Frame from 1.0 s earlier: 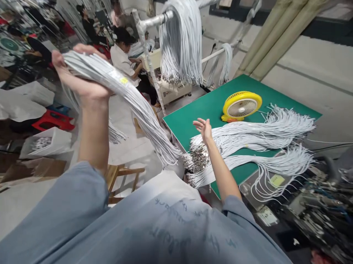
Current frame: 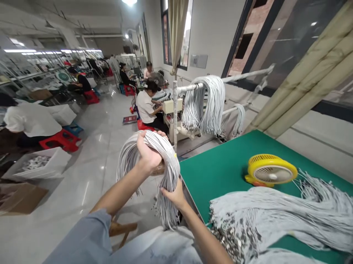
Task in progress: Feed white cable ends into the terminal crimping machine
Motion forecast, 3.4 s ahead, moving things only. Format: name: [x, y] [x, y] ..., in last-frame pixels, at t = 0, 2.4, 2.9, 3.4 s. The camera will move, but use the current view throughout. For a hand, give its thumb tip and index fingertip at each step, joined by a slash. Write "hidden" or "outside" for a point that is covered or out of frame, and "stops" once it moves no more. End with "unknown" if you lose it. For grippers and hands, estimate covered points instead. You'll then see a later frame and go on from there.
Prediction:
white cable bundle with yellow tag: [161, 145] [188, 122] stops
white cable bundle with metal plugs: [287, 224] [286, 217] [285, 214] [292, 214]
right hand: [160, 182]/[167, 163] [291, 206]/[294, 206] [293, 216]/[295, 214] [316, 233]/[320, 223]

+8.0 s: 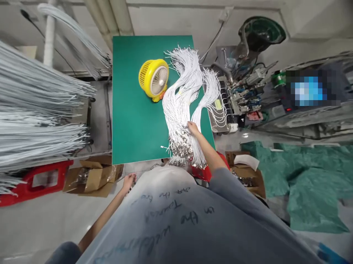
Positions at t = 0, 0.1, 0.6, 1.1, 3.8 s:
white cable bundle with metal plugs: [170, 99] [170, 99] [175, 96] [180, 87] hidden
left hand: [139, 171]/[139, 172] [146, 158]/[146, 159] [176, 102]/[174, 98] [182, 88]/[179, 86] [11, 148]/[17, 151]

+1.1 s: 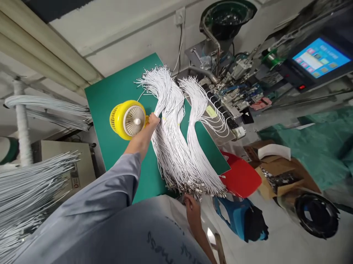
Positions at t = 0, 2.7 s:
left hand: [159, 116]/[156, 114] outside

